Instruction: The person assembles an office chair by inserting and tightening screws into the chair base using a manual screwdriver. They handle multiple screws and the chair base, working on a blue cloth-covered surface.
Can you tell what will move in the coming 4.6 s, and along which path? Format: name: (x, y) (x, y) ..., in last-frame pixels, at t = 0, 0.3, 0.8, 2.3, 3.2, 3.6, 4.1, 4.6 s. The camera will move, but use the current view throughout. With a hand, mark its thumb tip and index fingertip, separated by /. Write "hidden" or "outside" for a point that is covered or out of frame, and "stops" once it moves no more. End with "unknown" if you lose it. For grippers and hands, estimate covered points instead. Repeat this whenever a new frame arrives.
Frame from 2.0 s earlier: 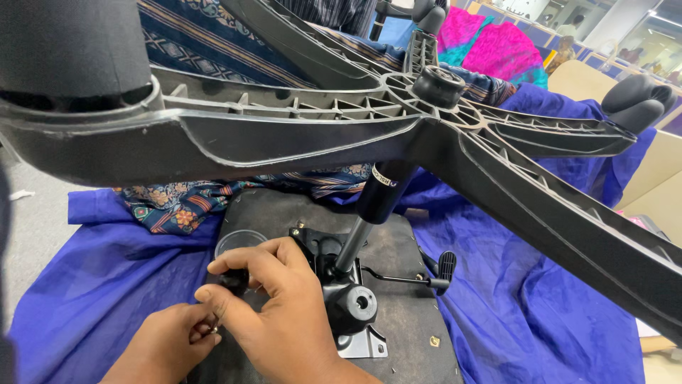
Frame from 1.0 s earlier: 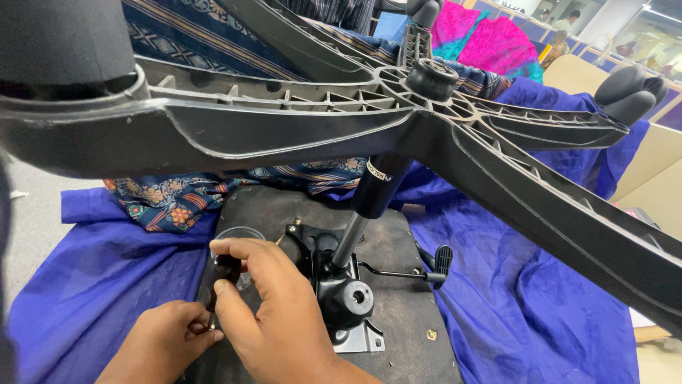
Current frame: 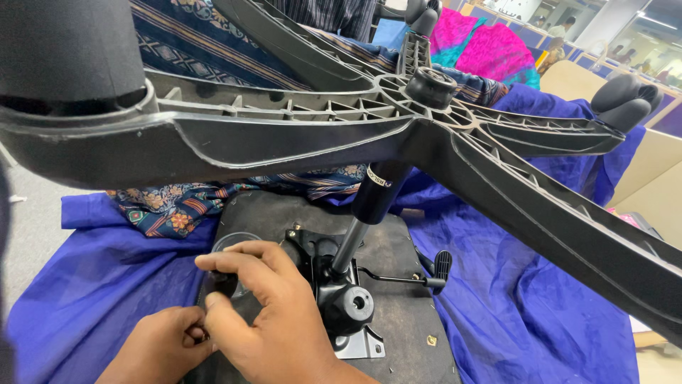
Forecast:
black-handled screwdriver: (220, 288) (219, 290) (217, 293) (340, 302) (331, 300) (337, 289) (292, 287) (210, 231)
clear plastic cup: (237, 247) (237, 247) (237, 247) (237, 247) (242, 263) (288, 282) (291, 284) (294, 287)
metal screw: (210, 336) (211, 337) (211, 338) (258, 339) stops
left hand: (216, 344)/(199, 329) (218, 347)/(202, 331) (224, 345)/(215, 326) (264, 345)/(260, 327) (238, 288)/(238, 266) (277, 305)/(279, 290) (286, 331)/(286, 255) (231, 245)/(211, 180)
right hand: (217, 303)/(203, 266) (210, 302)/(204, 266) (206, 310)/(201, 268) (334, 299)/(360, 273) (313, 305)/(338, 278) (319, 295)/(348, 268) (273, 297)/(296, 257) (332, 274)/(352, 249)

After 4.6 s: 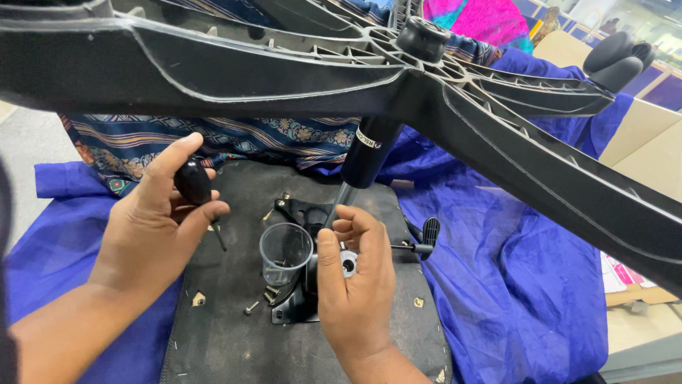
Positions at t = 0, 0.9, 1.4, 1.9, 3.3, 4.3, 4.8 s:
black-handled screwdriver: (198, 193) (197, 185) (204, 176) (212, 187) (214, 179) (211, 185) (216, 182)
left hand: (219, 208)/(197, 139) (213, 195)/(202, 159) (197, 158)/(204, 130) (229, 175)/(221, 147) (239, 177)/(228, 157) (213, 163)/(205, 150) (216, 163)/(213, 147)
right hand: (324, 236)/(343, 212) (328, 263)/(333, 240) (329, 262)/(331, 243) (329, 262)/(329, 250) (309, 244)/(344, 172) (328, 245)/(335, 198) (328, 248)/(335, 202)

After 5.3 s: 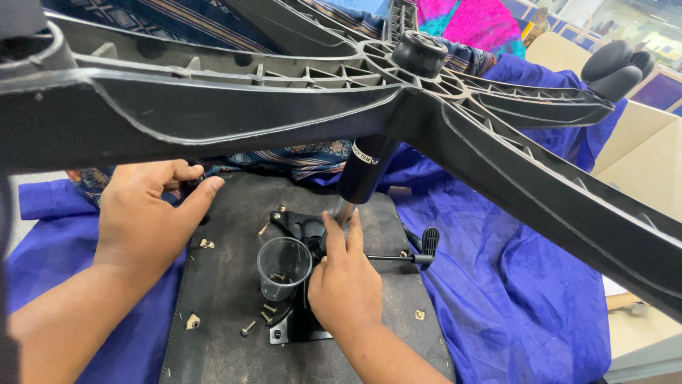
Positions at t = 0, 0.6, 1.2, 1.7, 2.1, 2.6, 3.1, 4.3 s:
black-handled screwdriver: (196, 192) (197, 197) (207, 199) (212, 200) (216, 195) (209, 196) (206, 188) (194, 191)
left hand: (215, 187)/(195, 174) (215, 190)/(197, 173) (226, 202)/(210, 187) (227, 196)/(224, 178) (220, 194)/(221, 171) (230, 201)/(217, 176) (215, 186)/(199, 164) (212, 191)/(198, 168)

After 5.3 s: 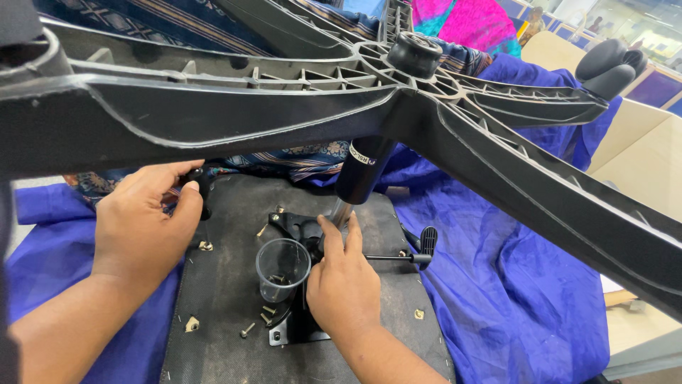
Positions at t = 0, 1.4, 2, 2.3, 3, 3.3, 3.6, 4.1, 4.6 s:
black-handled screwdriver: (200, 195) (180, 202) (189, 195) (182, 207) (186, 194) (183, 194) (171, 209) (185, 201) (179, 200)
left hand: (194, 186)/(197, 163) (205, 181)/(193, 180) (213, 189)/(186, 181) (224, 191)/(178, 186) (190, 180)/(188, 166) (206, 183)/(165, 183) (205, 186)/(190, 187) (181, 178)/(187, 167) (211, 182)/(174, 192)

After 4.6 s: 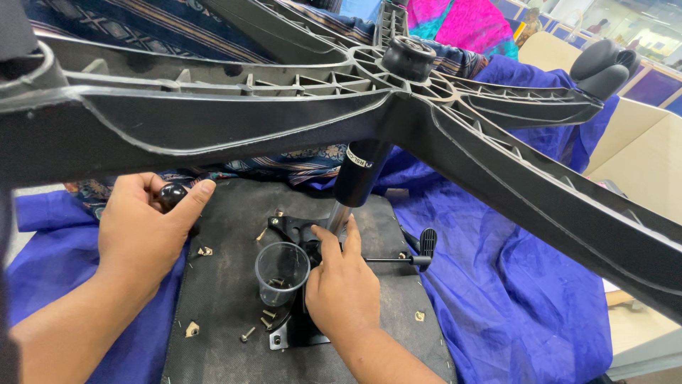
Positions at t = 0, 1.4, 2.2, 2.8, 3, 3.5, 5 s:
black-handled screwdriver: (178, 205) (179, 212) (187, 204) (188, 208) (193, 197) (205, 203) (244, 225)
left hand: (209, 187)/(173, 197) (211, 195)/(194, 209) (195, 191)/(190, 199) (199, 190)/(187, 187) (214, 209)/(206, 203) (224, 220)/(209, 181) (215, 306)/(208, 237)
right hand: (320, 268)/(320, 228) (321, 269)/(319, 231) (323, 269)/(319, 228) (321, 267)/(318, 225) (319, 260)/(319, 226) (279, 215)/(285, 203) (245, 230)/(253, 202)

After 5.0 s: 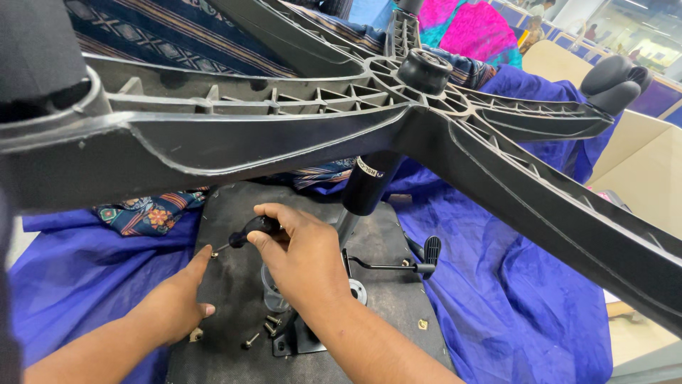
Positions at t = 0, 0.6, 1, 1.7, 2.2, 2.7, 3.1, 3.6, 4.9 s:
black-handled screwdriver: (249, 231) (239, 227) (238, 225) (237, 225) (228, 225) (230, 221) (238, 225) (239, 218) (267, 234)
left hand: (216, 309)/(210, 240) (210, 314)/(202, 251) (211, 311)/(201, 247) (208, 312)/(199, 247) (212, 313)/(201, 247) (210, 309)/(200, 243) (211, 310)/(202, 243) (207, 311)/(201, 248) (204, 261)/(198, 254)
right hand: (251, 238)/(260, 209) (241, 220)/(247, 192) (242, 217)/(247, 190) (240, 218)/(247, 195) (235, 220)/(237, 193) (240, 216)/(236, 188) (239, 217)/(243, 193) (230, 221)/(240, 190) (274, 231)/(279, 208)

